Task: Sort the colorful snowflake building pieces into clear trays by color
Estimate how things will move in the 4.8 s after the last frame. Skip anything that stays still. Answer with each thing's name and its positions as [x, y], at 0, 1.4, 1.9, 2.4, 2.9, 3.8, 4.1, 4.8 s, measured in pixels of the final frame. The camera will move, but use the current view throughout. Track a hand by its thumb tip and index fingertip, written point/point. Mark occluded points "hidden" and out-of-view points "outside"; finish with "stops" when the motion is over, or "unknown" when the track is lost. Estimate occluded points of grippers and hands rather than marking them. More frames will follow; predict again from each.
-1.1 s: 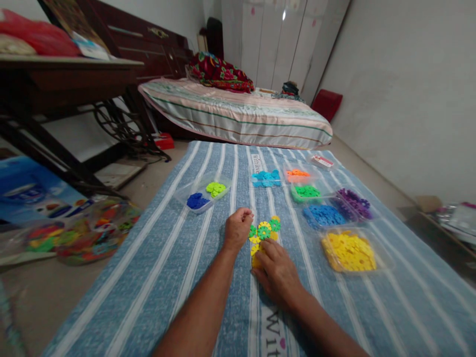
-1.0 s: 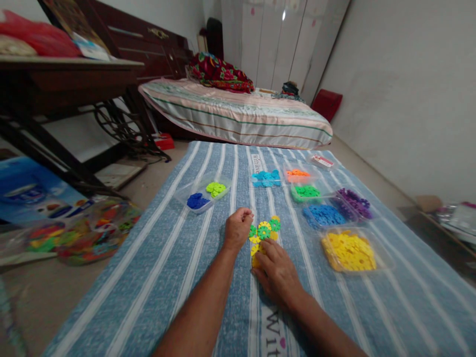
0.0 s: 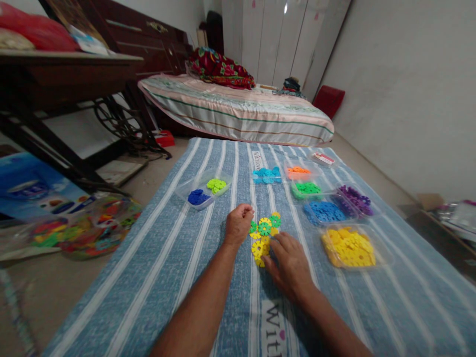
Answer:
yellow snowflake disc: [261, 259] [263, 254] [264, 253] [291, 248] hidden hidden hidden hidden
right hand: [266, 255]/[266, 244] [263, 254]/[268, 250] [262, 257]/[265, 251] [299, 250]/[296, 252] [313, 242]/[311, 242] [259, 231]/[264, 231] [262, 231]/[263, 232] [268, 241]/[269, 241]

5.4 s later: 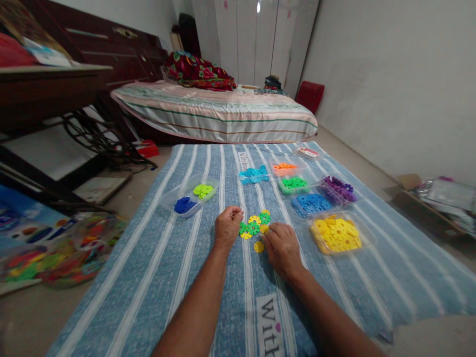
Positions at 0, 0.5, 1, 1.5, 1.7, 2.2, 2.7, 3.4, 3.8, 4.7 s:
yellow snowflake disc: [264, 228] [264, 228] [264, 228] [264, 228] [264, 228] [264, 228] [264, 226] [310, 220] hidden hidden
right hand: [266, 236]/[263, 241] [323, 226]/[321, 224] [255, 250]/[258, 247] [263, 242]/[263, 246] [284, 228]/[284, 234] [282, 226]/[283, 227] [262, 230]/[267, 230] [315, 227]/[313, 229] [286, 239]/[284, 241] [259, 229]/[257, 235]

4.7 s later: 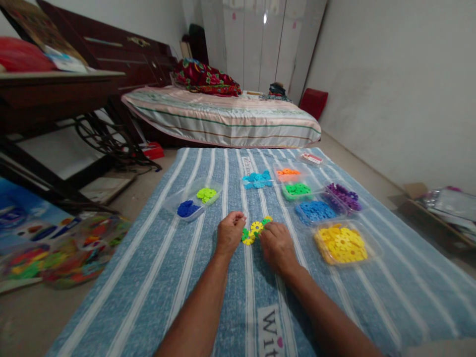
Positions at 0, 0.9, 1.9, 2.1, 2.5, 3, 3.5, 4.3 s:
green snowflake disc: [266, 223] [265, 226] [274, 209] [293, 184] hidden hidden hidden hidden
right hand: [262, 235]/[260, 242] [265, 232]/[265, 225] [278, 204]/[279, 213] [288, 186]/[289, 185] [266, 223]/[268, 226] [276, 229]/[273, 238] [319, 231]/[316, 230] [256, 232]/[255, 236]

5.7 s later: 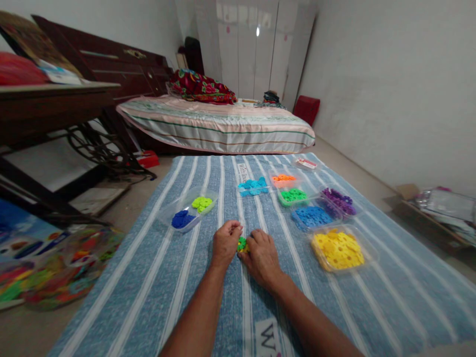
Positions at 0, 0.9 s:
yellow snowflake disc: [243, 247] [302, 239]
right hand: [241, 252]/[245, 245] [308, 241]/[309, 246]

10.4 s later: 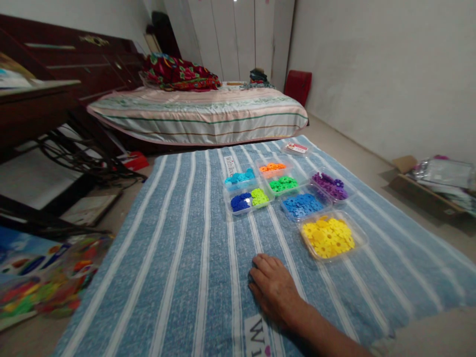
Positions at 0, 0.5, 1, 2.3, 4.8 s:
clear tray of navy and lime discs: [249, 201] [249, 201] [249, 201] [248, 208] [223, 241]
clear tray of light blue discs: [240, 178] [240, 178] [240, 178] [240, 178] [208, 230]
right hand: [253, 283]/[249, 280] [254, 286]/[251, 283] [263, 272]/[260, 278] [257, 208]/[261, 211] [216, 220]/[222, 227]

